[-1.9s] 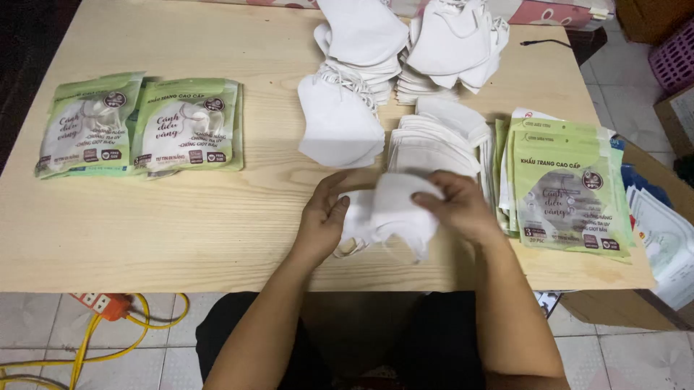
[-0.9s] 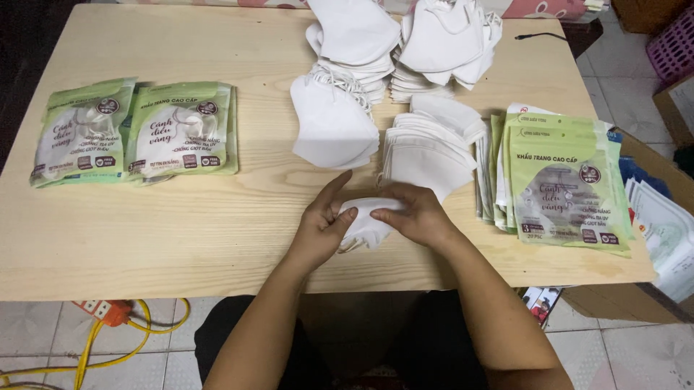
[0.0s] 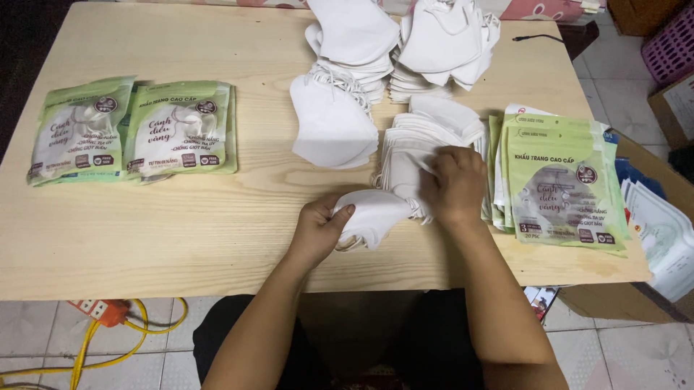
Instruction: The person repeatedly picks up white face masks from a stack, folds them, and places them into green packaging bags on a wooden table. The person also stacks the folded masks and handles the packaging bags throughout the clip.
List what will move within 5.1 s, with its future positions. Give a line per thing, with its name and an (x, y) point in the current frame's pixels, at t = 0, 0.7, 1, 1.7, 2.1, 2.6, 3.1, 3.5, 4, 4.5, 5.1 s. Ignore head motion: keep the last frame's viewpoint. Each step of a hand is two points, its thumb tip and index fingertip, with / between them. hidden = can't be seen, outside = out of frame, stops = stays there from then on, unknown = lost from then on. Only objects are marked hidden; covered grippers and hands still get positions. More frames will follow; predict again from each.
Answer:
bundle of white face masks: (371, 216) (366, 217) (372, 221) (372, 219) (371, 217) (363, 215) (369, 220) (368, 221) (369, 220) (367, 219) (349, 217)
white face mask: (414, 177) (386, 217) hidden hidden hidden hidden hidden hidden hidden hidden hidden
white face mask: hidden hidden (420, 170) (420, 170) (414, 175) (434, 162) (378, 220) hidden hidden hidden hidden
white face mask: hidden hidden hidden hidden hidden hidden hidden (418, 173) (418, 173) (419, 179) (392, 220)
left hand: (352, 207)/(357, 194) (340, 193)/(351, 184) (348, 196)/(359, 189) (351, 201)/(359, 189) (349, 199)/(355, 186) (342, 195)/(348, 186) (349, 198)/(356, 190) (353, 200)/(358, 192) (352, 202)/(355, 190) (351, 201)/(355, 190) (345, 199)/(349, 191)
right hand: (425, 173)/(433, 166) (393, 201)/(398, 192) (383, 205)/(389, 195) (427, 178)/(437, 160) (428, 175)/(436, 165) (467, 158)/(476, 154) (389, 200)/(392, 194) (384, 201)/(389, 193) (430, 179)/(436, 165) (440, 170)/(443, 163) (407, 200)/(409, 188)

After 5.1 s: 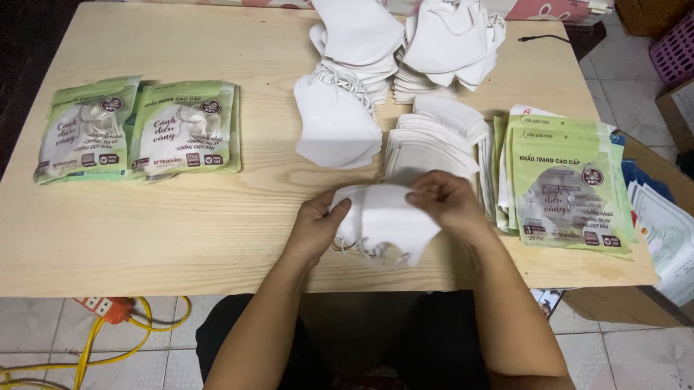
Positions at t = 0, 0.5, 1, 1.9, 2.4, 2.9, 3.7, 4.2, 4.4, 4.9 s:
bundle of white face masks: (352, 217) (372, 222) (369, 222) (372, 223) (358, 216) (375, 221) (374, 218) (376, 221) (371, 217) (347, 216)
white face mask: hidden (428, 169) (428, 169) (416, 176) (412, 206) hidden hidden hidden hidden hidden
left hand: (348, 199)/(352, 190) (353, 197)/(359, 190) (349, 193)/(360, 192) (357, 208)/(359, 187) (351, 204)/(352, 185) (360, 201)/(362, 185) (362, 207)/(360, 187) (358, 206)/(360, 184) (351, 206)/(350, 187) (325, 209)/(322, 190)
right hand: (411, 200)/(413, 188) (391, 200)/(393, 192) (386, 204)/(390, 194) (435, 175)/(438, 168) (424, 185)/(431, 172) (390, 202)/(394, 196) (388, 198)/(395, 189) (430, 181)/(434, 176) (434, 176)/(439, 168) (446, 169)/(453, 164)

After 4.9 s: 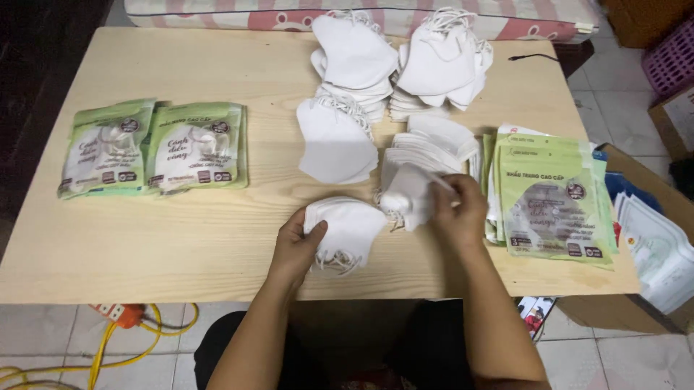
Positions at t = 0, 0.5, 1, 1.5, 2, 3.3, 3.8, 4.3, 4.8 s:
bundle of white face masks: (345, 230) (351, 247) (362, 251) (367, 247) (359, 234) (361, 236) stops
white face mask: (412, 193) (366, 253) hidden hidden hidden hidden hidden hidden hidden
left hand: (325, 223)/(322, 205) (328, 234)/(330, 217) (352, 239)/(354, 223) (349, 231)/(353, 214) (344, 221)/(344, 204) (355, 235)/(350, 205) stops
right hand: (436, 186)/(443, 181) (383, 233)/(387, 226) (379, 236)/(384, 228) (423, 207)/(431, 184) (446, 190)/(456, 184) (366, 234)/(367, 215) (411, 200)/(413, 192) (432, 196)/(438, 173) (437, 187)/(436, 187)

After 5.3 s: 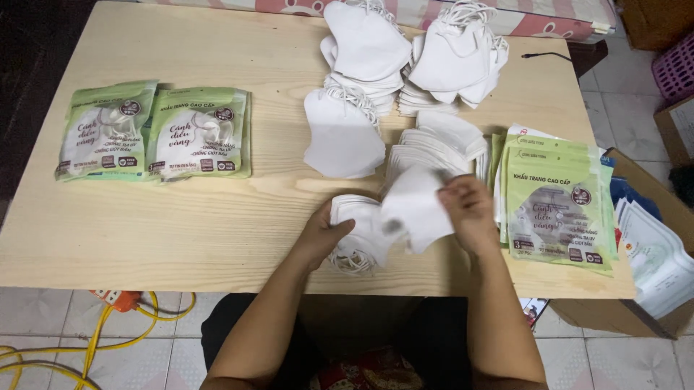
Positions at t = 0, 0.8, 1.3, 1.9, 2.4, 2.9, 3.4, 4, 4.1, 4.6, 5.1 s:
bundle of white face masks: (360, 230) (356, 227) (364, 218) (373, 224) (366, 223) (371, 228) (339, 236) (341, 246) stops
left hand: (355, 219)/(353, 197) (344, 214)/(330, 182) (320, 197)/(341, 195) (329, 202)/(339, 173) (355, 220)/(355, 203) (358, 221)/(355, 196) (311, 195)/(334, 206) (319, 190)/(349, 214) (316, 192)/(352, 210) (321, 200)/(350, 216) (324, 197)/(344, 213)
right hand: (438, 193)/(444, 185) (386, 252)/(373, 225) (365, 248)/(380, 207) (376, 236)/(383, 226) (397, 224)/(393, 195) (385, 229)/(383, 212) (329, 271)/(338, 237) (363, 239)/(360, 209) (369, 235)/(360, 213) (358, 249)/(354, 226) (356, 250)/(353, 228)

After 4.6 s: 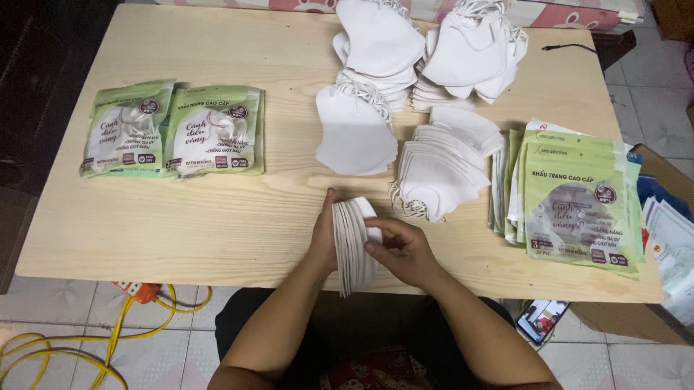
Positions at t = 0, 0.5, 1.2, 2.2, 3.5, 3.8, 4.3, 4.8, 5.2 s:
left hand: (332, 197)/(361, 213) (335, 194)/(355, 209) (338, 194)/(355, 209) (337, 192)/(355, 211) (341, 189)/(362, 204) (338, 190)/(354, 199) stops

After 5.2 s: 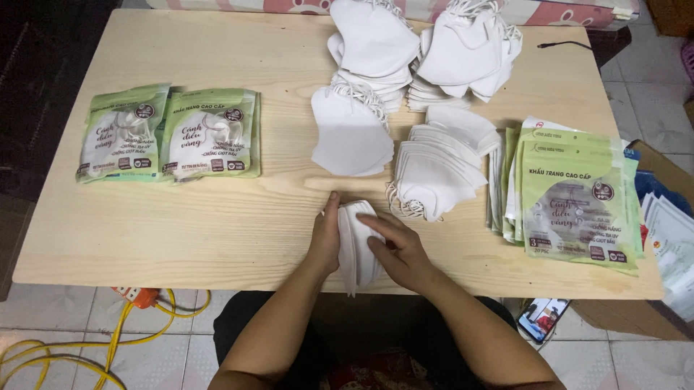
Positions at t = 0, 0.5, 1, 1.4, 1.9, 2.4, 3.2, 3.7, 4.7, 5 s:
bundle of white face masks: (358, 245) (359, 243) (389, 218) (396, 224) (396, 241) (398, 232) (379, 227) (402, 235) (409, 229) (391, 233)
green packaging bag: (577, 204) (577, 204) (577, 204) (577, 204) (577, 204) (577, 204) (541, 208) (295, 229) (244, 234) (293, 248)
left hand: (335, 187)/(350, 198) (337, 190)/(343, 200) (363, 216)/(352, 189) (386, 243)/(388, 223) (391, 258)/(397, 233) (512, 278)/(522, 259) (469, 224)/(487, 195) (225, 223)/(235, 204) (288, 238)/(288, 218) (336, 246)/(333, 228)
right hand: (371, 238)/(360, 218) (367, 244)/(365, 214) (413, 230)/(418, 206) (409, 247)/(418, 209) (403, 248)/(407, 226) (416, 245)/(413, 222) (432, 244)/(430, 222) (408, 249)/(411, 229) (416, 238)/(419, 228) (396, 250)/(397, 227)

